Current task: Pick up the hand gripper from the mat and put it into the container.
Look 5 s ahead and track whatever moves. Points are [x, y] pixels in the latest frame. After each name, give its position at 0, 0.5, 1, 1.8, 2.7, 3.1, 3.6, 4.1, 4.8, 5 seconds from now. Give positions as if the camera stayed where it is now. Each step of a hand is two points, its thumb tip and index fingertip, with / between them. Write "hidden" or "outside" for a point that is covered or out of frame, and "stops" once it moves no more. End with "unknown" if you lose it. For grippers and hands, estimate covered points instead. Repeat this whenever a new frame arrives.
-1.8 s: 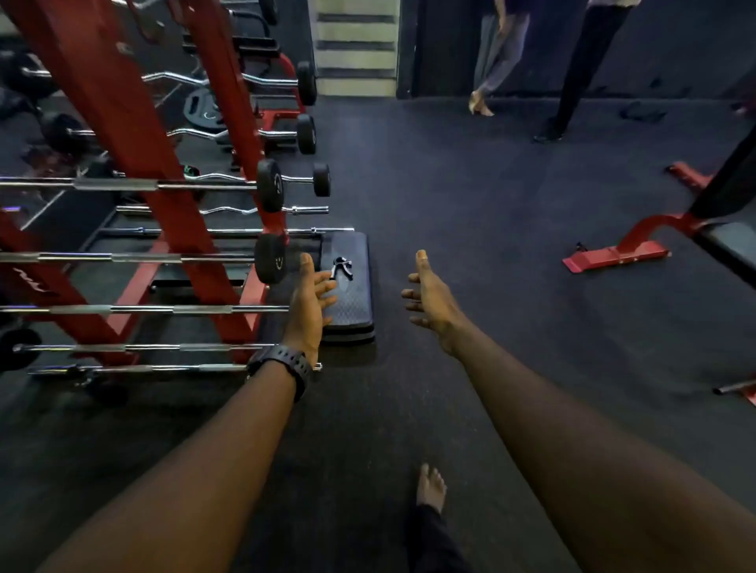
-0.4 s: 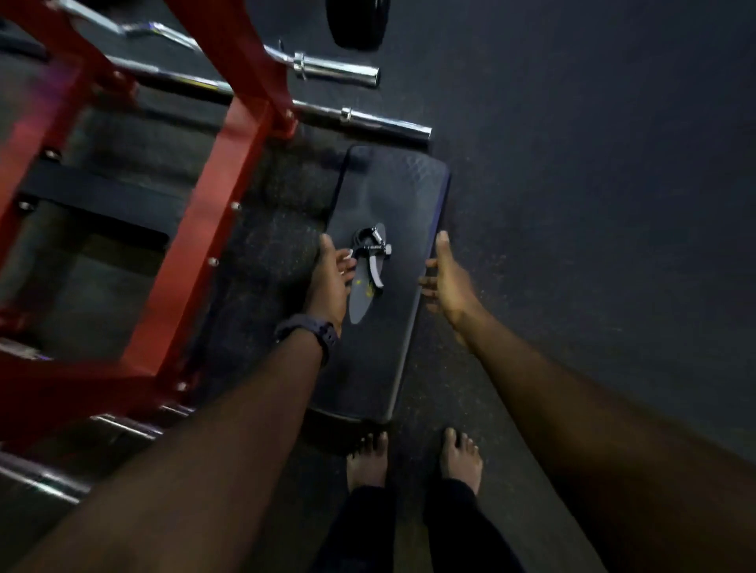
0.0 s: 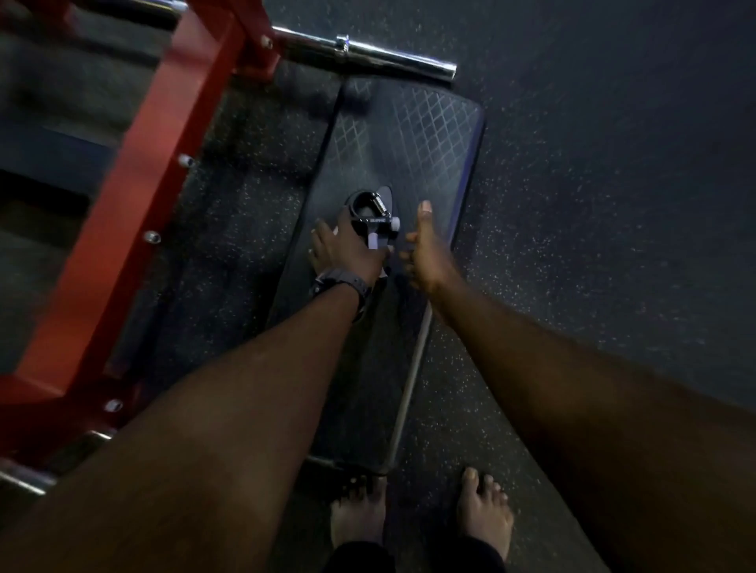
black hand gripper with grey handles: [372, 227] [383, 194] hidden hidden hidden hidden hidden hidden hidden hidden
left hand: [390, 249]/[348, 214] [403, 204]/[395, 193] unknown
right hand: [424, 201]/[398, 229] [523, 104]/[452, 174] unknown

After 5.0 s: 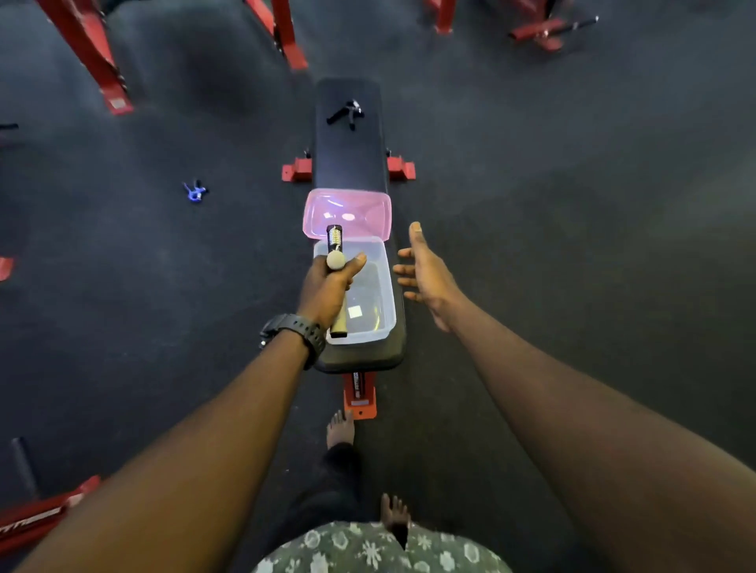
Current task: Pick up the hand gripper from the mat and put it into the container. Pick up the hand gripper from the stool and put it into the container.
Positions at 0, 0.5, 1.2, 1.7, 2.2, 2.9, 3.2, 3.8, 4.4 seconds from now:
black hand gripper with grey handles: [337, 276] [350, 294] [354, 300] [344, 304] stops
left hand: [366, 257]/[355, 264] [367, 289]/[341, 287] [347, 276]/[339, 276] outside outside outside outside outside [309, 57]/[319, 75]
right hand: [414, 225]/[396, 250] [381, 247]/[371, 273] [382, 242]/[375, 257] outside/[402, 14] outside outside/[280, 2] outside/[292, 8] [340, 13]/[340, 57] [327, 92]/[353, 104]

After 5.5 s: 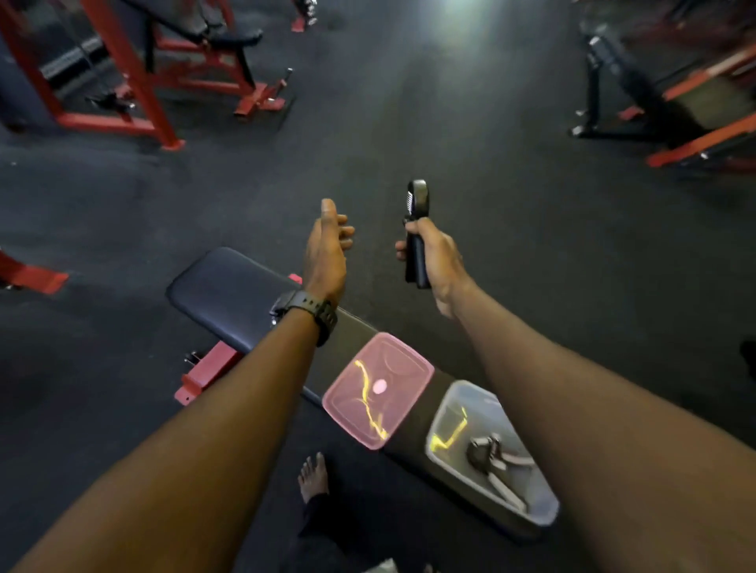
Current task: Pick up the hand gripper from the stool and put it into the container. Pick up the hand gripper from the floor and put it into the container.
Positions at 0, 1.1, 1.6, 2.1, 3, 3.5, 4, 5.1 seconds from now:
all-black hand gripper: [417, 233] [460, 422] [452, 418] stops
left hand: [338, 203]/[364, 222] [454, 343]/[461, 363] [505, 315]/[508, 335] outside outside/[90, 323] outside outside outside
right hand: [412, 230]/[403, 241] [443, 416]/[481, 431] [508, 375]/[514, 391] outside [198, 222]/[212, 269] outside outside [83, 569]/[80, 534]

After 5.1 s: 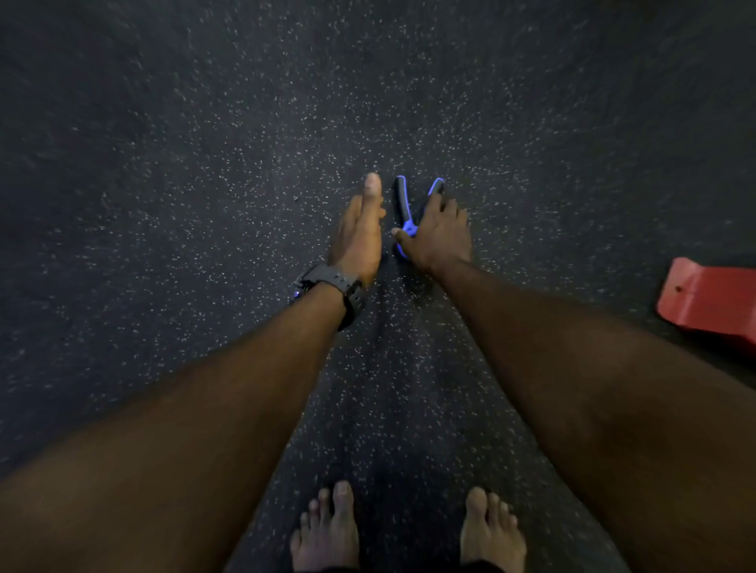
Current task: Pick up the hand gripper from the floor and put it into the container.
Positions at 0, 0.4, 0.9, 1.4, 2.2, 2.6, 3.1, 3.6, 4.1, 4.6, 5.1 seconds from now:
blue hand gripper: [413, 219] [425, 242] hidden hidden hidden hidden hidden hidden hidden hidden hidden
left hand: [377, 172]/[396, 206] [393, 154]/[412, 189] unknown
right hand: [393, 233]/[441, 199] [404, 243]/[456, 213] unknown

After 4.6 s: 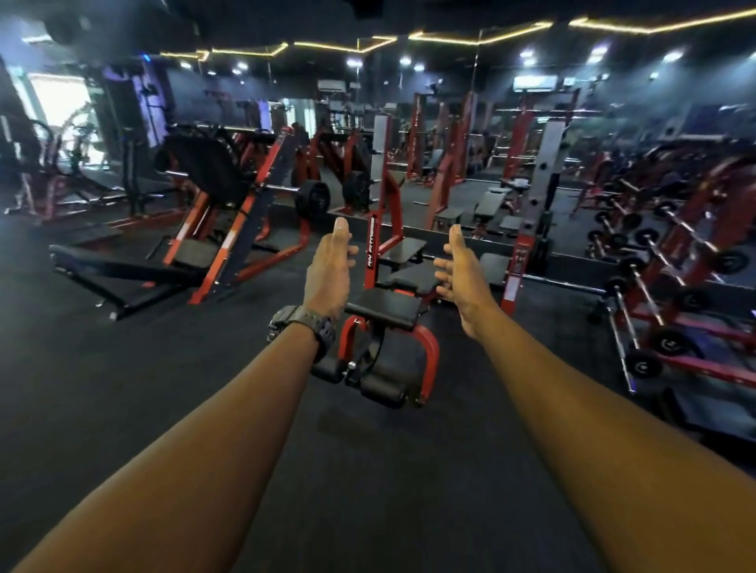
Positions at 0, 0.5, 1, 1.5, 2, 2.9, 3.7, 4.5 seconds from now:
left hand: [344, 218]/[362, 239] [383, 227]/[400, 243] [472, 197]/[474, 213] [468, 190]/[470, 202] [439, 178]/[435, 190] [360, 186]/[364, 197] [399, 190]/[401, 200] [390, 205]/[392, 213]
right hand: [455, 227]/[438, 247] [489, 248]/[479, 263] [548, 219]/[534, 233] [529, 203]/[518, 216] [475, 192]/[467, 204] [394, 196]/[392, 207] [426, 195]/[421, 205] [411, 208]/[408, 219]

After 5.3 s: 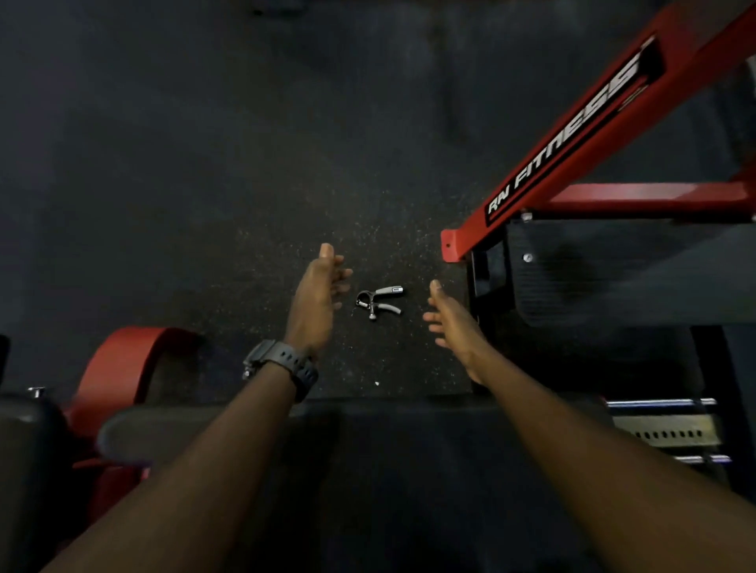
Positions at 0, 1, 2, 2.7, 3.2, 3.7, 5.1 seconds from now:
grey hand gripper with counter: [378, 301] [377, 301] [383, 282] outside hidden hidden hidden
left hand: [331, 242]/[353, 255] [365, 273]/[362, 279] [362, 245]/[363, 251] unknown
right hand: [433, 279]/[422, 297] [388, 311]/[386, 299] [388, 280]/[395, 268] outside unknown

